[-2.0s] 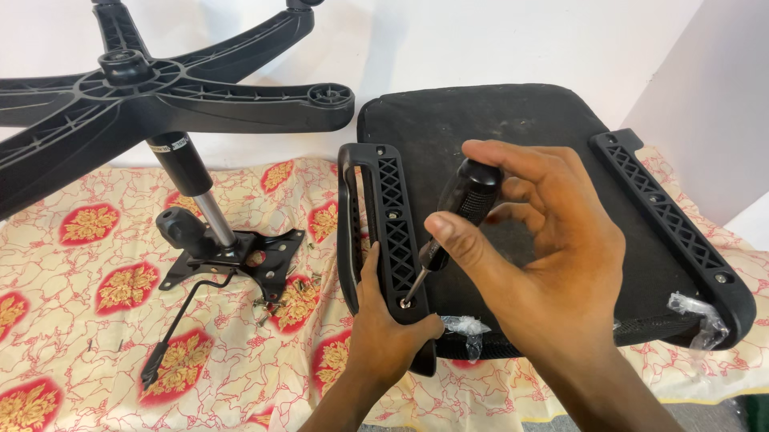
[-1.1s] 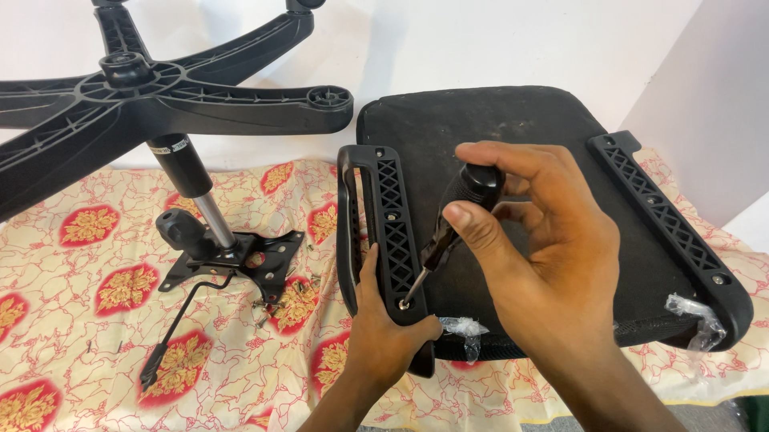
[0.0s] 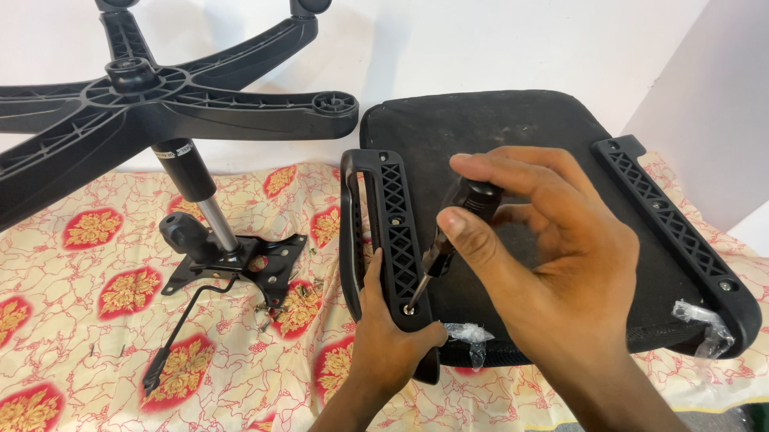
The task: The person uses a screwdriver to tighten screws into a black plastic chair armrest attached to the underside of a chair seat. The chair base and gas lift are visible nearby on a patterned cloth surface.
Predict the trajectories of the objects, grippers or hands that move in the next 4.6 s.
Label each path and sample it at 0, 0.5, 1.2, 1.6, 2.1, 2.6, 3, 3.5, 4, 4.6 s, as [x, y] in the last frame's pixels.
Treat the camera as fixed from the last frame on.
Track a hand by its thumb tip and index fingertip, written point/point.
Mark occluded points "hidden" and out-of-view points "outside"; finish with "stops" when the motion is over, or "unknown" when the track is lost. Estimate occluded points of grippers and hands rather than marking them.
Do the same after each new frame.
right hand: [449, 217]/[464, 165] [469, 206]/[482, 154] [455, 233]/[476, 163] [456, 223]/[478, 165] [441, 233]/[470, 170] [471, 223]/[472, 161] [439, 233]/[465, 164] [462, 222]/[471, 146] [426, 242]/[469, 163] [450, 230]/[472, 146]

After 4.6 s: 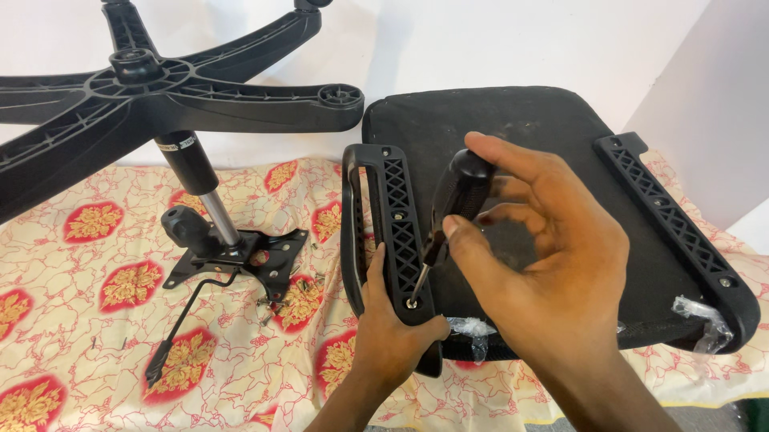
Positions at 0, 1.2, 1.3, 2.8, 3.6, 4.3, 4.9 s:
right hand: [453, 221]/[476, 136] [441, 211]/[476, 144] [446, 211]/[480, 145] [458, 198]/[470, 141] [445, 216]/[471, 146] [453, 209]/[469, 134] [442, 211]/[468, 136]

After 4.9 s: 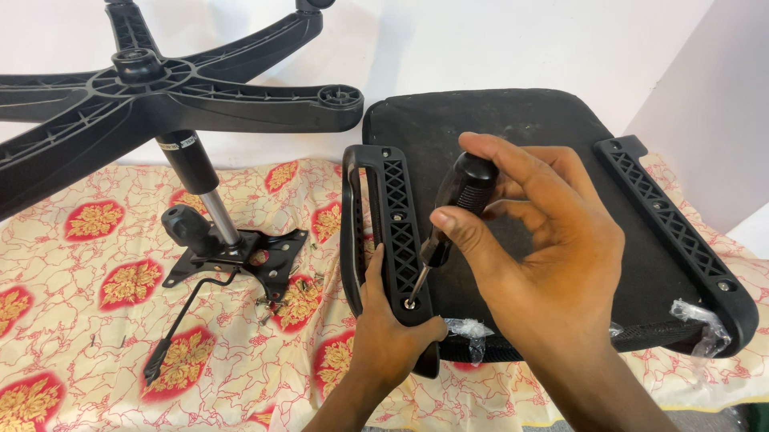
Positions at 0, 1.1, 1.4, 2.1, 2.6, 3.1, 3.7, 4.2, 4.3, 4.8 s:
black-handled screwdriver: [453, 216] [458, 212] [460, 213] [463, 213] [467, 207] [452, 210] [455, 214] [454, 212] [451, 214] [459, 211]
right hand: [441, 213]/[467, 137] [464, 202]/[464, 138] [450, 192]/[469, 141] [454, 189]/[476, 136] [477, 194]/[511, 121] [442, 202]/[470, 134] [443, 202]/[472, 141] [448, 210]/[466, 138] [436, 212]/[463, 145] [466, 206]/[473, 135]

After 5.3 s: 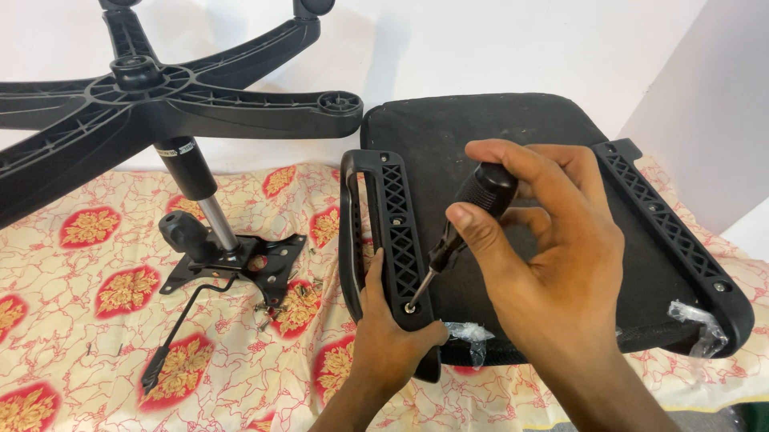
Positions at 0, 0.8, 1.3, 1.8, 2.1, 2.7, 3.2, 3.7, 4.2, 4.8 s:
right hand: [457, 207]/[476, 148] [454, 210]/[466, 154] [458, 219]/[476, 153] [468, 216]/[480, 141] [443, 223]/[473, 153] [459, 214]/[471, 143] [459, 212]/[472, 142] [447, 210]/[468, 150] [463, 217]/[477, 143] [472, 223]/[478, 152]

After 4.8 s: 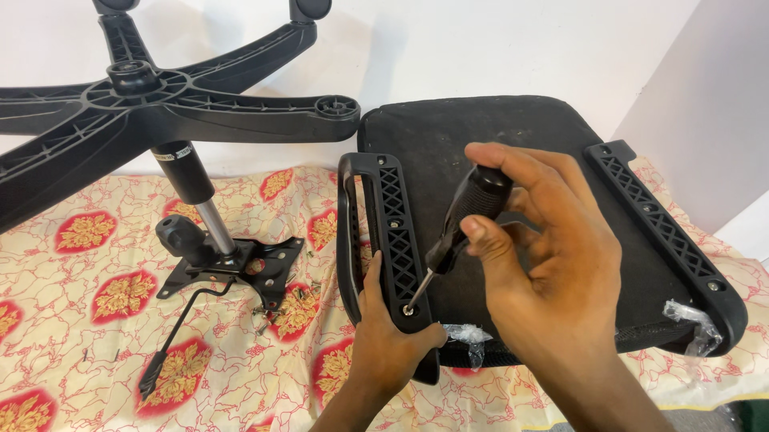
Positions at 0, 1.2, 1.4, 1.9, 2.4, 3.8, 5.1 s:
right hand: [468, 225]/[474, 155] [439, 225]/[476, 165] [449, 214]/[474, 157] [439, 228]/[464, 163] [474, 217]/[480, 150] [478, 212]/[479, 145] [465, 216]/[480, 162]

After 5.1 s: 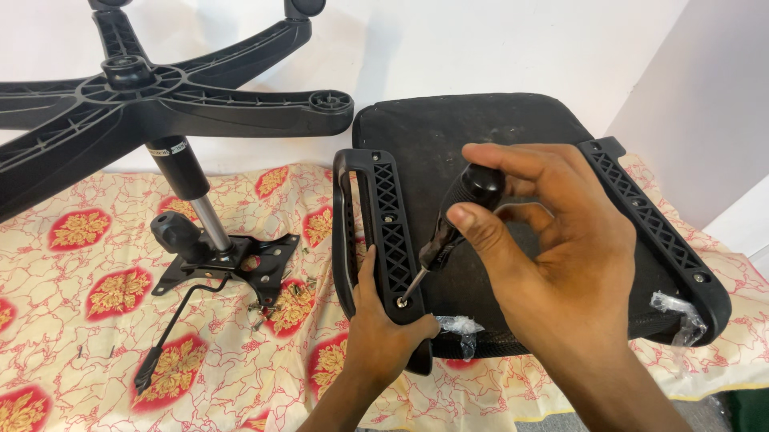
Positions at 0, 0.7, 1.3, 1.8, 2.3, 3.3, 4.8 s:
right hand: [455, 209]/[469, 155] [451, 210]/[467, 151] [441, 212]/[457, 157] [458, 217]/[476, 154] [458, 214]/[460, 154] [437, 213]/[456, 154] [475, 210]/[483, 135]

